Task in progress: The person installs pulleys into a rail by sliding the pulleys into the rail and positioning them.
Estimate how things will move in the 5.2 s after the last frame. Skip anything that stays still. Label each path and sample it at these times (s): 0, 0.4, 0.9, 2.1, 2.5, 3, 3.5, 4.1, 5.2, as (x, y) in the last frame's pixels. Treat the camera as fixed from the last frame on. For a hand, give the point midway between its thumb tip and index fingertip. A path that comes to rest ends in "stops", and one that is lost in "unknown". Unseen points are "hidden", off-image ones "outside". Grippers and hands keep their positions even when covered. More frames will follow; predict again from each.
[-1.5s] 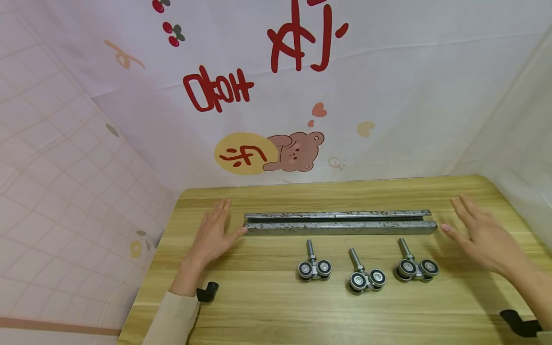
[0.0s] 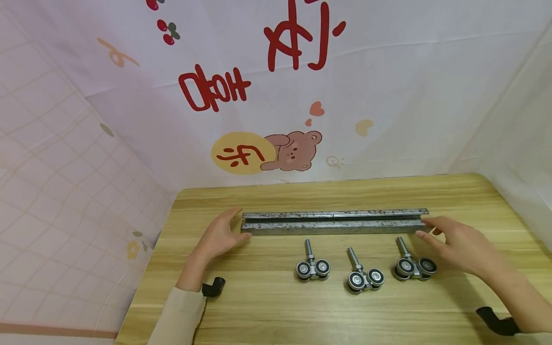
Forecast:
right hand: (422, 229) (414, 237) (405, 241) (399, 248) (401, 248) (404, 246) (406, 244) (409, 245) (420, 250)

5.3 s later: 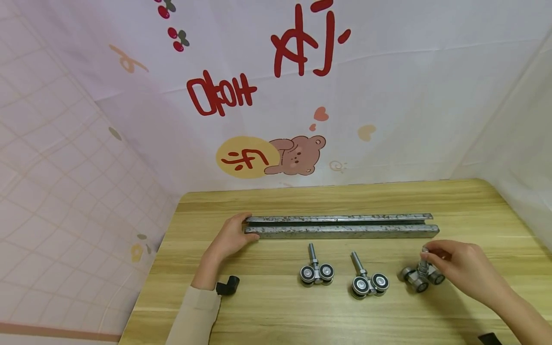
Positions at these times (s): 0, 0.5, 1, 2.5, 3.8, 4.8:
metal four-wheel pulley with bolt: (423, 271) (424, 272) (425, 273) (440, 263) (458, 243) (460, 231)
right hand: (425, 256) (429, 260) (435, 266) (457, 253) (476, 232) (479, 219)

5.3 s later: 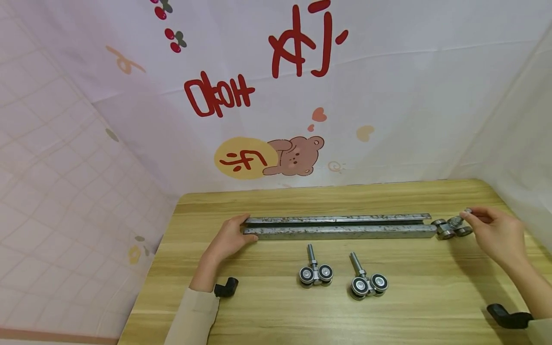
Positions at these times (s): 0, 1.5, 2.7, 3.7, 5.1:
metal four-wheel pulley with bolt: (453, 226) (443, 224) (435, 223) (423, 222) (403, 222)
right hand: (470, 214) (459, 210) (449, 212) (435, 212) (411, 213)

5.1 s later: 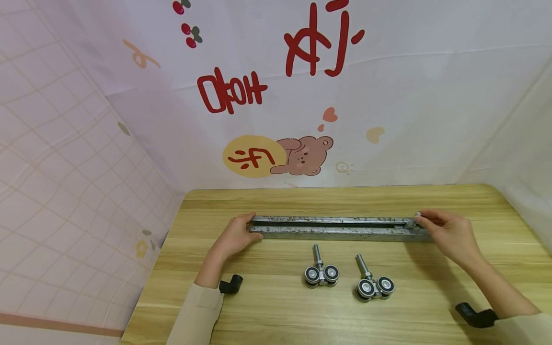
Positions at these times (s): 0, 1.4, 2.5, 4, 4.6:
metal four-wheel pulley with bolt: (411, 225) (394, 224) (380, 224) (362, 224) (357, 224)
right hand: (420, 217) (401, 217) (388, 217) (368, 216) (363, 215)

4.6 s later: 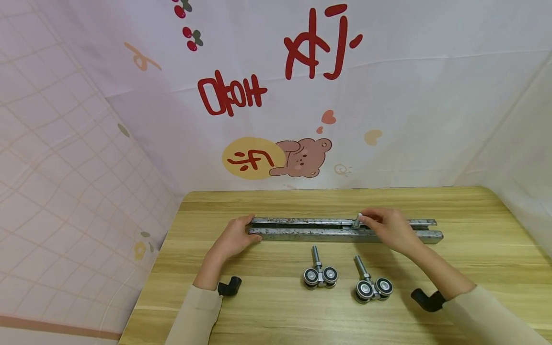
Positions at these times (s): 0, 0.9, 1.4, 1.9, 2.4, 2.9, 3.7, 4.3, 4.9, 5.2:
metal four-wheel pulley with bolt: (355, 225) (349, 225) (345, 225) (342, 224) (339, 224) (336, 224) (329, 225) (324, 225) (318, 224) (314, 224)
right hand: (362, 217) (355, 217) (350, 218) (346, 218) (343, 218) (339, 219) (331, 219) (326, 219) (318, 217) (314, 217)

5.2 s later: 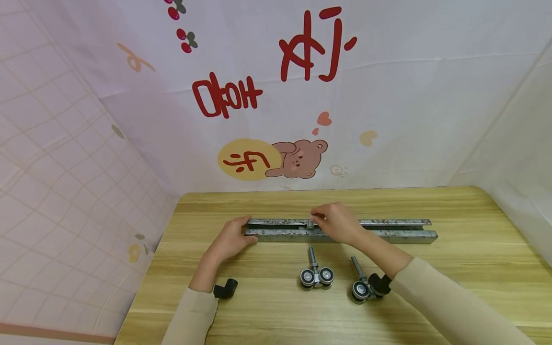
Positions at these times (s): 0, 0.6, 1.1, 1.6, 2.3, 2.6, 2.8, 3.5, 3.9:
metal four-wheel pulley with bolt: (310, 225) (306, 227) (300, 227) (294, 226) (287, 226) (283, 226) (282, 226) (276, 225) (276, 226)
right hand: (310, 219) (306, 220) (300, 220) (293, 219) (285, 219) (282, 219) (280, 219) (273, 219) (279, 211)

